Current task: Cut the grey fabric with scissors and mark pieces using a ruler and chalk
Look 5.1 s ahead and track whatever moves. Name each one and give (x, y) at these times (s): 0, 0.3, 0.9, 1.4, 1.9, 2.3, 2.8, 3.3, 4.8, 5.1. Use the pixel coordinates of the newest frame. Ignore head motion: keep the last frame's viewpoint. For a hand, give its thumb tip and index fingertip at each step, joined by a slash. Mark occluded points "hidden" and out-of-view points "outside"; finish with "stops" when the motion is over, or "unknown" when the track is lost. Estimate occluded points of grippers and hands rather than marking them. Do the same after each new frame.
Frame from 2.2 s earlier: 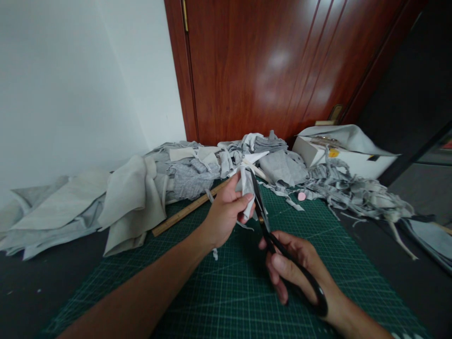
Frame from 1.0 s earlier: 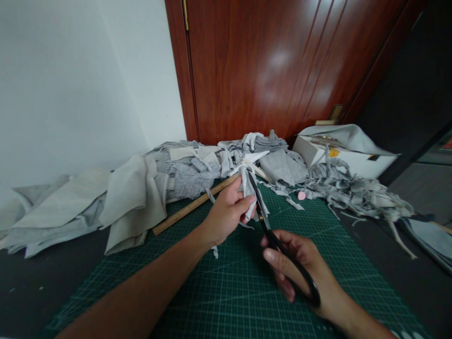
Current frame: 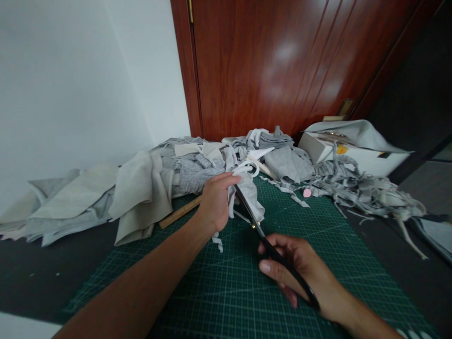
black tailor scissors: (261, 235) (260, 236) (262, 234) (262, 235) (262, 233) (262, 229) (267, 201) (264, 212) stops
grey fabric piece: (249, 197) (248, 198) (246, 197) (245, 195) (247, 195) (248, 193) (257, 177) (258, 188) stops
left hand: (247, 178)/(241, 180) (242, 174)/(237, 179) (232, 169)/(233, 187) (233, 169)/(236, 189) (233, 171)/(237, 191) (236, 167)/(241, 187) (247, 152)/(254, 165) (247, 165)/(242, 162) (242, 162)/(237, 153) (243, 162)/(233, 151)
right hand: (253, 271)/(261, 259) (251, 273)/(260, 262) (254, 269)/(260, 257) (258, 268)/(259, 258) (257, 263)/(259, 257) (255, 256)/(257, 253) (255, 222)/(260, 217) (252, 233)/(259, 228) (251, 235)/(256, 231) (250, 237)/(258, 232)

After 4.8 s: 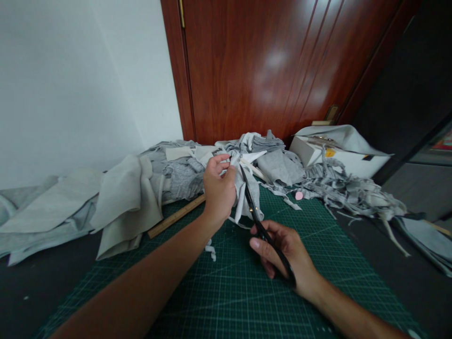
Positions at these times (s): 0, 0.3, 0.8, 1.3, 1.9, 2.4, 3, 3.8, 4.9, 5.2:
grey fabric piece: (247, 191) (248, 192) (249, 192) (251, 191) (253, 192) (248, 195) (247, 198) (247, 198) (253, 197) (254, 199)
left hand: (235, 167)/(230, 158) (236, 167)/(226, 156) (236, 167)/(223, 156) (246, 173)/(224, 156) (250, 177)/(232, 157) (243, 163)/(235, 172) (235, 167)/(229, 169) (234, 164)/(231, 172) (233, 167)/(235, 170) (235, 169)/(236, 170)

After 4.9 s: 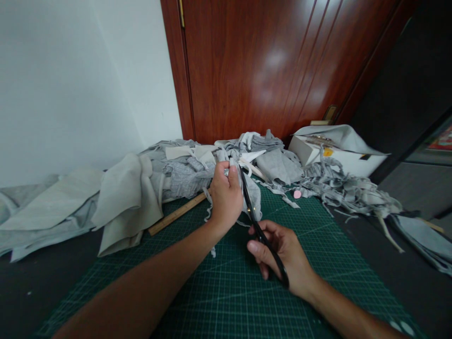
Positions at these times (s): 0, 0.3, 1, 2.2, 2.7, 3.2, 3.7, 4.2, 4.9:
black tailor scissors: (254, 220) (255, 220) (256, 218) (260, 216) (263, 214) (265, 210) (303, 190) (299, 193) (307, 188)
grey fabric piece: (251, 195) (253, 196) (255, 196) (260, 196) (264, 196) (252, 205) (272, 217) (258, 199) (269, 212)
thin grey fabric strip: hidden hidden hidden (212, 201) (214, 203) (222, 169) (207, 184) stops
left hand: (232, 166)/(234, 169) (234, 167)/(235, 168) (238, 170)/(238, 173) (243, 177)/(244, 180) (250, 182)/(250, 184) (228, 166)/(227, 168) (261, 221)/(267, 208) (254, 174)/(254, 171) (233, 176)/(257, 180)
right hand: (242, 248)/(249, 237) (243, 246)/(249, 236) (244, 240)/(251, 236) (246, 241)/(253, 236) (250, 237)/(256, 232) (254, 236)/(262, 228) (289, 195)/(294, 203) (290, 193)/(290, 207) (287, 196)/(296, 203)

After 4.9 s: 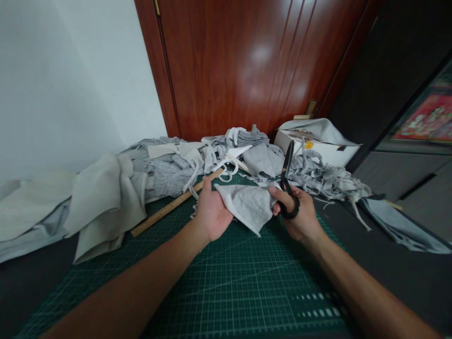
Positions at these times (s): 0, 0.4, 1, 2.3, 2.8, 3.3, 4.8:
black tailor scissors: (285, 180) (298, 174) (294, 177) (242, 202) (240, 207) stops
grey fabric piece: (249, 204) (261, 203) (260, 206) (193, 147) (188, 146) (200, 157) (198, 160)
left hand: (216, 173)/(240, 175) (264, 218)/(265, 194) (265, 222)/(265, 201) (213, 173)/(194, 171) (211, 171)/(193, 167) (221, 180)/(209, 163) (224, 182)/(215, 152)
right hand: (267, 188)/(277, 195) (280, 182)/(286, 188) (278, 183)/(285, 189) (238, 235)/(237, 218) (234, 240)/(234, 222) (237, 236)/(236, 222) (232, 233)/(238, 225)

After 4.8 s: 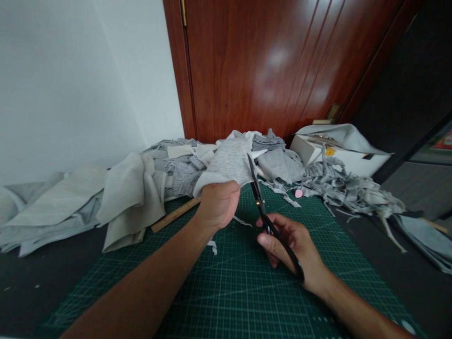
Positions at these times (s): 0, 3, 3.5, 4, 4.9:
grey fabric piece: (228, 163) hidden hidden (240, 179) (222, 181)
right hand: (253, 238)/(257, 230) (250, 244)/(258, 232) (252, 241)/(259, 230) (253, 234)/(262, 231) (248, 248)/(254, 236)

